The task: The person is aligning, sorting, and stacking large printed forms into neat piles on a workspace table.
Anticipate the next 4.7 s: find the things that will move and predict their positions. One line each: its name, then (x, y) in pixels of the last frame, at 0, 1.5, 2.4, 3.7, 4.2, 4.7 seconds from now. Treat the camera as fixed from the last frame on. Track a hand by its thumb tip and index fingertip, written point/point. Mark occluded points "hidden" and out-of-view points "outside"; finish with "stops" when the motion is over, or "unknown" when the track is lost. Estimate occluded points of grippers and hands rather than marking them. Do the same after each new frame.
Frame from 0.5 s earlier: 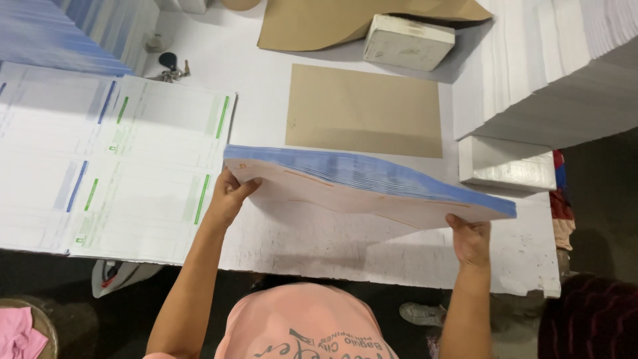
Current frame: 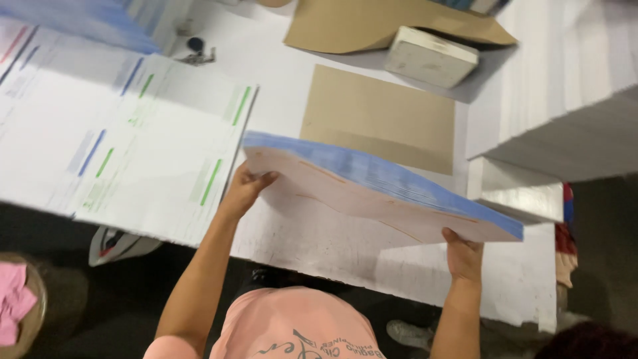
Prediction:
sheaf of orange-printed forms with blue edges: (377, 194) (19, 154) (38, 122) (60, 116) (69, 115) (21, 110)
left hand: (275, 176)/(273, 162) outside outside (15, 63)/outside (71, 87)/(65, 64) outside
right hand: (442, 229)/(458, 210) (118, 146)/(132, 139) (114, 116)/(128, 113) (126, 112)/(148, 108) (124, 109)/(141, 102) (72, 104)/(73, 92)

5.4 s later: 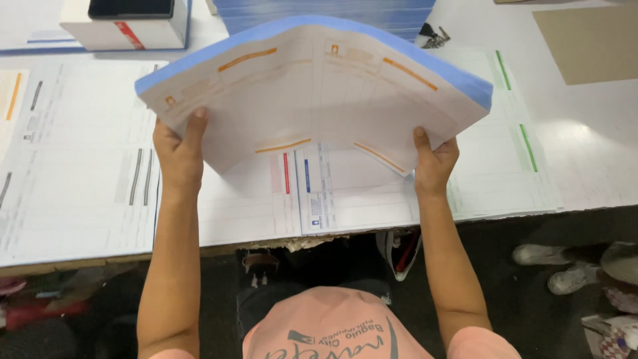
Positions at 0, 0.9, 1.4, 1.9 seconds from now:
sheaf of orange-printed forms with blue edges: (314, 92) (321, 18) outside outside
left hand: (202, 109)/(195, 95) (207, 84)/(196, 84) outside outside
right hand: (417, 128)/(428, 115) (438, 99)/(447, 91) outside outside

